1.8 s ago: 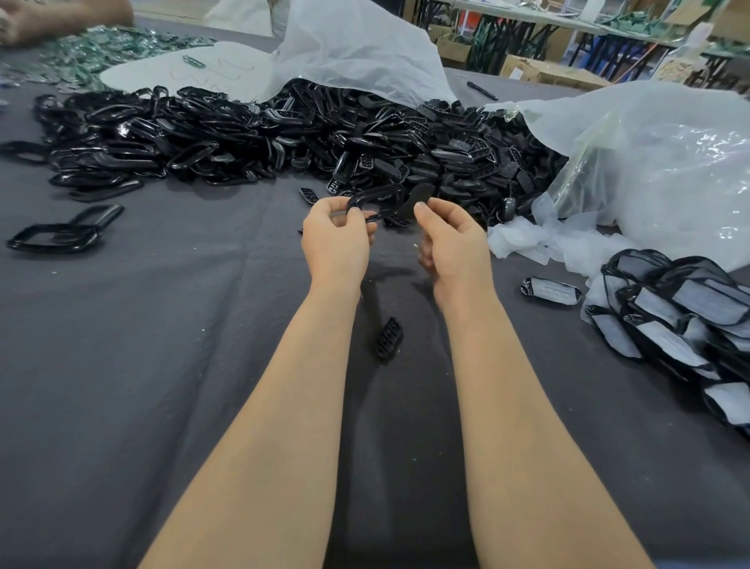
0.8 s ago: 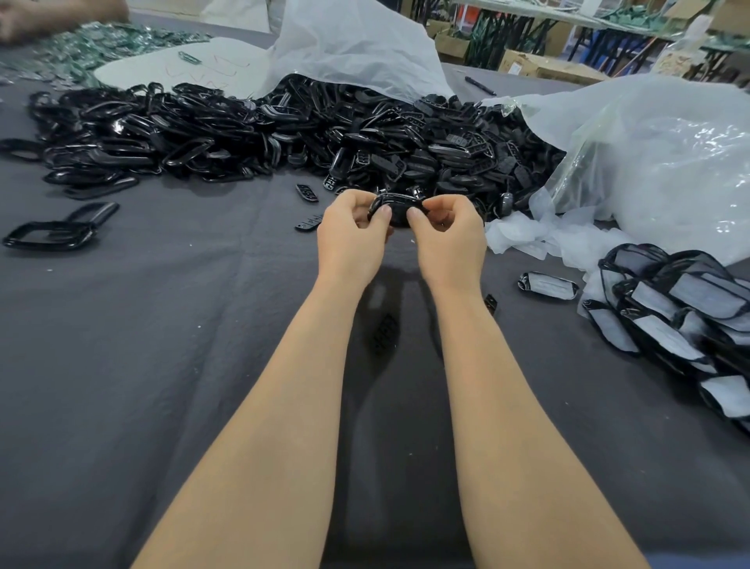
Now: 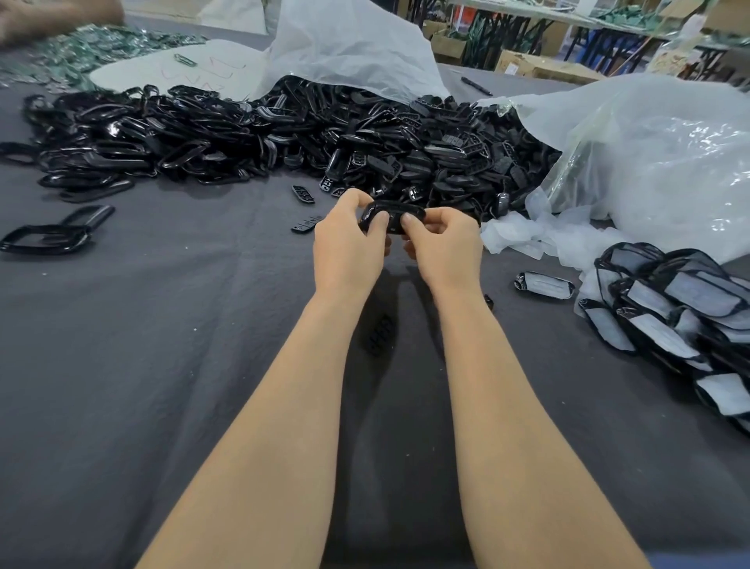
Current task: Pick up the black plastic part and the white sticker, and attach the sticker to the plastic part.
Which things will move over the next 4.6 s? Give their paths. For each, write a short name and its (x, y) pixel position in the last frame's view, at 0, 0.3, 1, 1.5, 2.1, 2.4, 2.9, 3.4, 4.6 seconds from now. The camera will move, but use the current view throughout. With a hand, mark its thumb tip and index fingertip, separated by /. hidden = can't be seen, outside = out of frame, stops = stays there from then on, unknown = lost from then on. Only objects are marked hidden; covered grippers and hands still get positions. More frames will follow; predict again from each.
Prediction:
black plastic oval frame: (393, 216) (376, 205) (379, 207) (379, 208) (382, 206) (394, 201) (398, 200) (394, 211) (397, 204)
small black plastic insert: (394, 218) (379, 205) (382, 207) (382, 208) (385, 207) (392, 205) (402, 201) (399, 213) hidden
white translucent sticker: hidden (463, 239) (448, 198) (428, 206) (429, 178) (414, 198) (414, 217) (406, 233) (403, 207)
left hand: (381, 209)/(382, 209) (359, 204)/(355, 199) (363, 204)/(358, 199) (364, 205)/(359, 201) (366, 205)/(361, 194) (376, 202)/(376, 192) (381, 199)/(379, 188) (390, 207)/(384, 197) (385, 209)/(387, 193)
right hand: (404, 213)/(406, 218) (442, 241)/(469, 233) (451, 209)/(469, 192) (424, 210)/(439, 187) (440, 188)/(448, 184) (437, 196)/(438, 191) (426, 195)/(419, 207) (418, 202)/(414, 216) (419, 200)/(419, 202)

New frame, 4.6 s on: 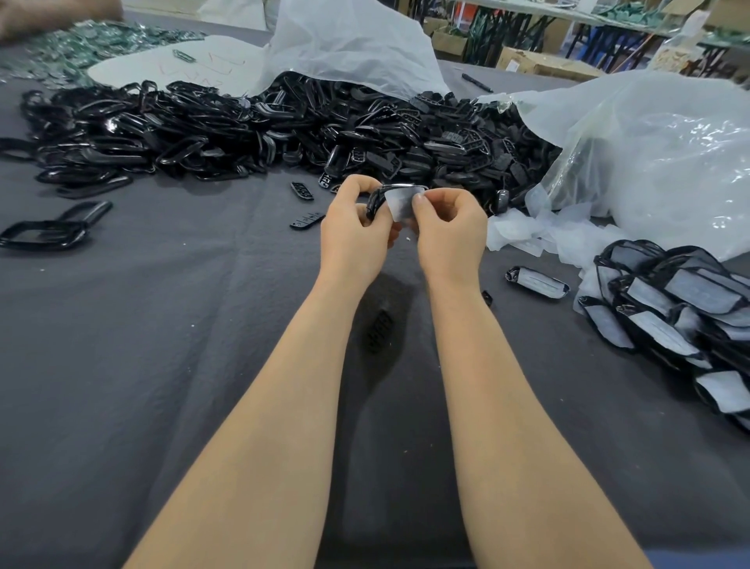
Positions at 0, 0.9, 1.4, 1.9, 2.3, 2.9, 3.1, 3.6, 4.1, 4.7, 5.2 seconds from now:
black plastic oval frame: (396, 201) (400, 203) (401, 205) (396, 204) (395, 203) (404, 213) (404, 212) (407, 216) (406, 214) (403, 211) (395, 212)
white translucent sticker: (402, 203) (406, 203) (407, 205) (398, 203) (397, 200) (401, 211) (398, 210) (410, 216) (407, 214) (406, 211) (397, 211)
left hand: (385, 205)/(386, 189) (393, 206)/(392, 193) (393, 207)/(393, 194) (385, 206)/(381, 192) (393, 208)/(382, 190) (402, 221)/(405, 199) (398, 219)/(403, 199) (406, 224)/(413, 206) (403, 221)/(407, 201) (398, 213)/(396, 197) (382, 205)/(382, 197)
right hand: (418, 197)/(419, 198) (416, 203)/(421, 198) (421, 203)/(419, 197) (412, 205)/(417, 196) (409, 211)/(420, 193) (409, 208)/(410, 204) (404, 206)/(407, 199) (399, 211)/(410, 209) (416, 211)/(415, 203) (429, 206)/(415, 197) (416, 213)/(411, 209)

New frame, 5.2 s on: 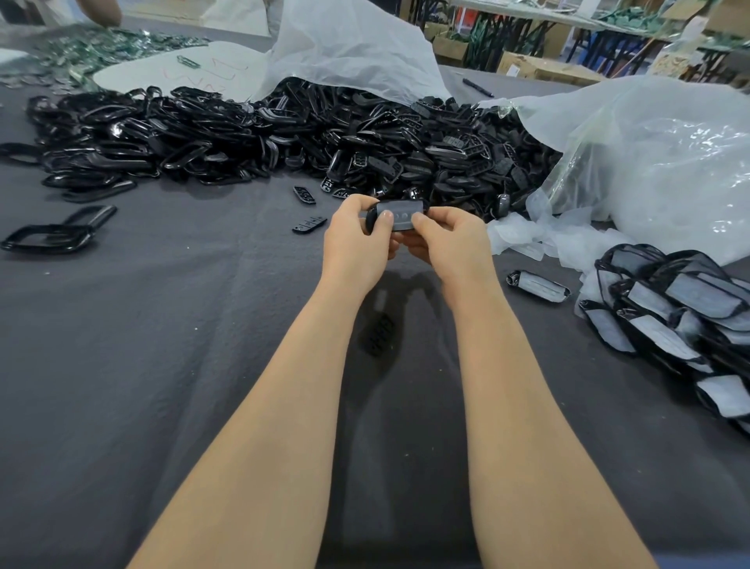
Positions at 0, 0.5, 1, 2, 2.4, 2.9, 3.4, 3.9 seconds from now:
black plastic oval frame: (396, 216) (394, 215) (401, 218) (397, 214) (397, 217) (394, 217) (517, 192) (707, 284)
white translucent sticker: (398, 215) (396, 214) (402, 218) (399, 214) (399, 217) (397, 215) (518, 192) (709, 287)
left hand: (384, 209)/(383, 202) (384, 215)/(381, 200) (387, 220)/(386, 203) (372, 216)/(371, 193) (387, 223)/(384, 204) (395, 222)/(383, 205) (505, 189)/(494, 175) (678, 282)/(650, 265)
right hand: (417, 217)/(412, 213) (407, 221)/(405, 210) (422, 214)/(417, 215) (424, 218)/(423, 201) (406, 225)/(419, 207) (403, 224)/(420, 207) (537, 192)/(550, 189) (719, 298)/outside

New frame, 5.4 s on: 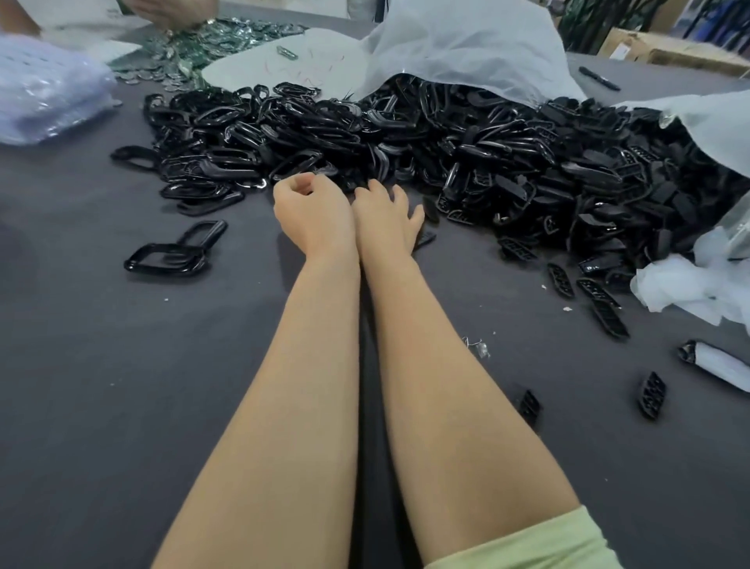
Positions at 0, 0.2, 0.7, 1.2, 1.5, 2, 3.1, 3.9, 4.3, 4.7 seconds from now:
black plastic oval frame: hidden hidden hidden (299, 161) (367, 164) (404, 198) (506, 220) (546, 250) (544, 253) (532, 264)
small black plastic insert: hidden hidden hidden (415, 247) (415, 247) (420, 252) (568, 262) (559, 268) (557, 266) (547, 275)
left hand: (312, 184)/(312, 177) (315, 186)/(315, 177) (322, 201)/(316, 186) (279, 187)/(272, 172) (337, 157)/(339, 153) (367, 200)/(366, 193) (473, 240)/(474, 225) (527, 245)/(540, 234) (523, 243)/(531, 235) (523, 256)/(523, 254)
right hand: (358, 207)/(357, 192) (379, 201)/(370, 190) (417, 204)/(410, 179) (337, 192)/(329, 173) (405, 168)/(410, 139) (403, 253)/(410, 235) (574, 269)/(554, 219) (552, 253)/(575, 256) (557, 253)/(568, 250) (543, 260)/(559, 263)

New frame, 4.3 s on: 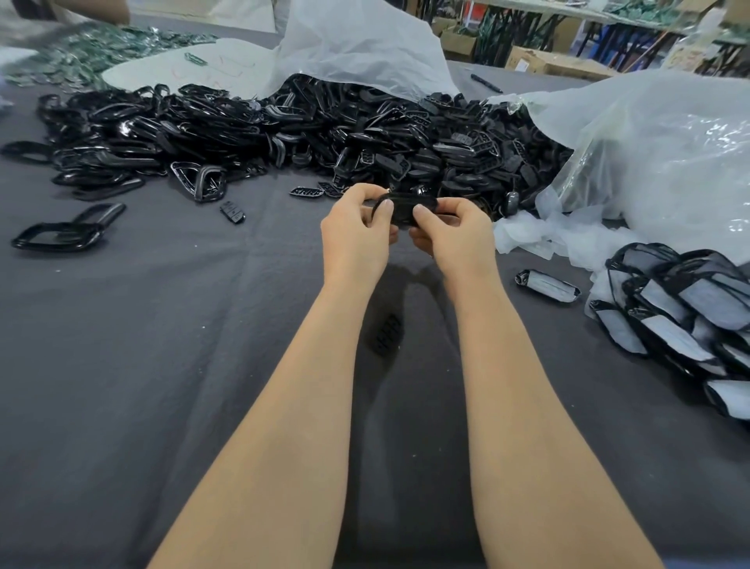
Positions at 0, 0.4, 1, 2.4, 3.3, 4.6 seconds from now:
black plastic oval frame: (404, 208) (397, 218) (382, 200) (374, 193) (383, 195) (402, 199)
small black plastic insert: (404, 211) (399, 220) (386, 200) (377, 193) (386, 195) hidden
white translucent sticker: hidden hidden (501, 228) (440, 202) (444, 213) (409, 198)
left hand: (384, 199)/(387, 191) (388, 211)/(386, 209) (365, 198)/(361, 192) (358, 194)/(353, 189) (367, 197)/(362, 191) (390, 198)/(390, 191)
right hand: (417, 208)/(426, 205) (408, 215)/(419, 216) (475, 242)/(483, 236) (443, 223)/(451, 186) (453, 203)/(451, 193) (425, 199)/(425, 202)

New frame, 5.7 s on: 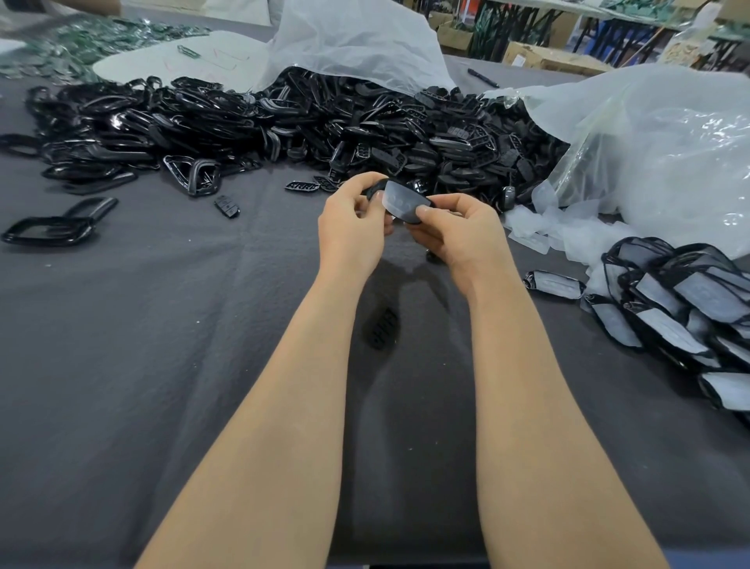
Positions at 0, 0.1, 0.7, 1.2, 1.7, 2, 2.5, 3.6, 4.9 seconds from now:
black plastic oval frame: (397, 201) (399, 201) (408, 206) (395, 203) (399, 198) (402, 197) (378, 197) (403, 206) (395, 211)
white translucent sticker: (404, 202) (407, 202) (410, 206) (399, 200) (402, 193) (405, 193) (382, 191) (406, 205) (400, 211)
left hand: (376, 193)/(384, 172) (377, 193)/(386, 173) (383, 190)/(392, 191) (391, 207)/(390, 195) (394, 201)/(392, 189) (399, 199)/(400, 194) (377, 193)/(375, 181) (398, 203)/(402, 190) (395, 196)/(402, 194)
right hand: (417, 211)/(422, 203) (419, 211)/(424, 203) (428, 208)/(424, 195) (424, 198)/(430, 192) (420, 193)/(425, 184) (419, 191)/(425, 189) (404, 195)/(401, 189) (415, 210)/(421, 200) (411, 200)/(412, 199)

